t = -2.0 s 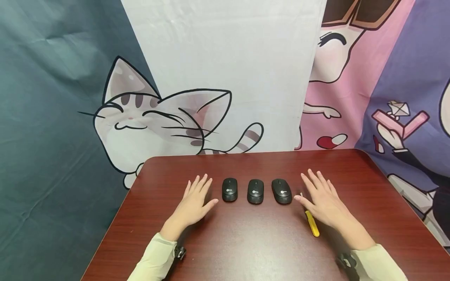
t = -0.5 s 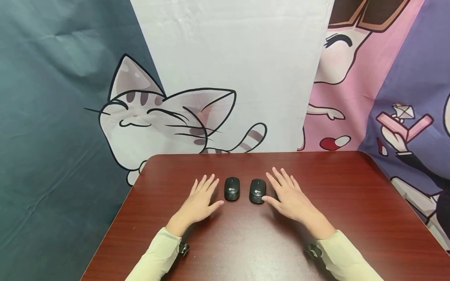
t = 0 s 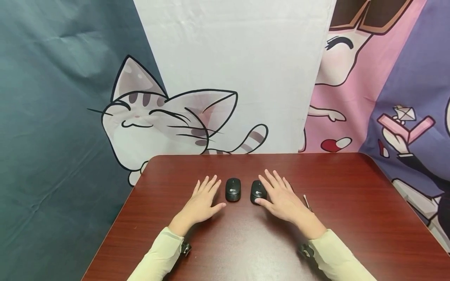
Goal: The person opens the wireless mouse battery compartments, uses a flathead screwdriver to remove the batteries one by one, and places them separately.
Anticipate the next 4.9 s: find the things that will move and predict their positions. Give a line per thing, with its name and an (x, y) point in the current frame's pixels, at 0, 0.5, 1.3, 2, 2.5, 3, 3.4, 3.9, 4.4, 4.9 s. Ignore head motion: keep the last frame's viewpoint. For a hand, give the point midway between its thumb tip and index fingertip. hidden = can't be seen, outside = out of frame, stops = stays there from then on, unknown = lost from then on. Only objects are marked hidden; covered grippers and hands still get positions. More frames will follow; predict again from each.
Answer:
black wireless mouse: (233, 190) (233, 190) (233, 190) (233, 190) (233, 190) (232, 189) (234, 186) (236, 183) (238, 185) (243, 188)
right hand: (258, 189) (250, 190) (238, 190) unknown

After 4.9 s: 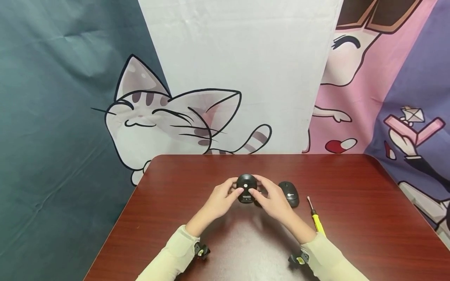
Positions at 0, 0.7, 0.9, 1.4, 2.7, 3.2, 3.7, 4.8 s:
black wireless mouse: (246, 189) (259, 201) (261, 203) (263, 208) (264, 211) (265, 212) stops
black battery cover: (247, 180) (259, 188) (261, 190) (264, 195) (265, 198) stops
left hand: (242, 186) (254, 195) (256, 198) (259, 202) (261, 197) (262, 197) (261, 198) (263, 208)
right hand: (250, 185) (262, 195) (264, 197) (267, 201) (267, 204) stops

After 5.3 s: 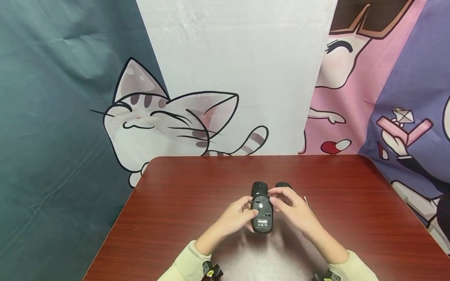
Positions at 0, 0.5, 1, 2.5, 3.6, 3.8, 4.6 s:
black wireless mouse: (262, 214) (262, 214) (262, 214) (240, 215) (226, 216) stops
black battery cover: (263, 201) (262, 200) (262, 200) (241, 180) (228, 186) stops
blue battery: hidden hidden hidden (244, 210) (230, 210) stops
left hand: (259, 209) (259, 209) (259, 209) (237, 210) (222, 211) stops
right hand: (270, 197) (265, 198) (264, 201) (243, 182) (230, 186) stops

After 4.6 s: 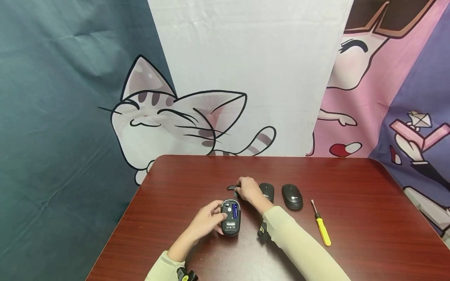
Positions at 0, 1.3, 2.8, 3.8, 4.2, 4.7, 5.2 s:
black wireless mouse: (231, 217) (237, 211) (236, 206) (238, 204) (240, 203) (241, 203) (243, 204)
yellow-handled screwdriver: (320, 222) (320, 222) (320, 222) (320, 222) (325, 228) stops
blue battery: (235, 211) (242, 206) (242, 203) (245, 204) (246, 204) (248, 205) (250, 207)
left hand: (227, 211) (233, 202) (234, 200) (235, 200) (236, 201) (237, 203) (240, 202)
right hand: (236, 188) (263, 188) (313, 208) (321, 222) (321, 226) (321, 231) (326, 229)

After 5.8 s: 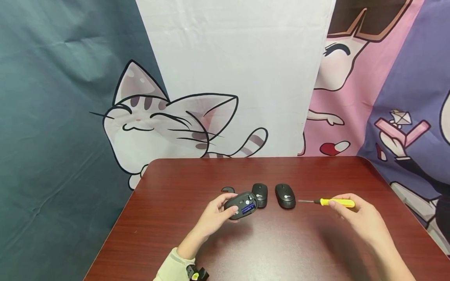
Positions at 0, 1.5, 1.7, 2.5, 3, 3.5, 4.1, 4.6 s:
black wireless mouse: (241, 206) (257, 203) stops
yellow-handled screwdriver: (326, 202) (307, 205) (303, 205) (293, 212) (285, 213) (302, 206) (304, 206) (306, 204)
blue battery: (248, 208) (263, 208) (264, 208) (268, 207) (269, 206) (267, 206) stops
left hand: (238, 203) (252, 199) stops
right hand: (332, 202) (312, 202) (309, 205) (295, 213) (286, 216) (309, 207) (314, 203) (318, 201)

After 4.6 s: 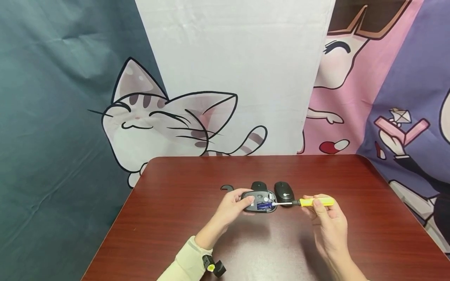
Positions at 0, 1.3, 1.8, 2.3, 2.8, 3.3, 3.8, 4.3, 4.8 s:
black wireless mouse: (258, 201) (255, 204) (252, 206) stops
yellow-handled screwdriver: (304, 203) (309, 197) (309, 196) (315, 201) (320, 207) (321, 208) (321, 213) stops
blue battery: (264, 206) (261, 209) (259, 210) stops
left hand: (255, 196) (251, 200) (249, 202) stops
right hand: (317, 200) (317, 197) (316, 203) (318, 202) (323, 208) (323, 211) (322, 217) (321, 218) (318, 209)

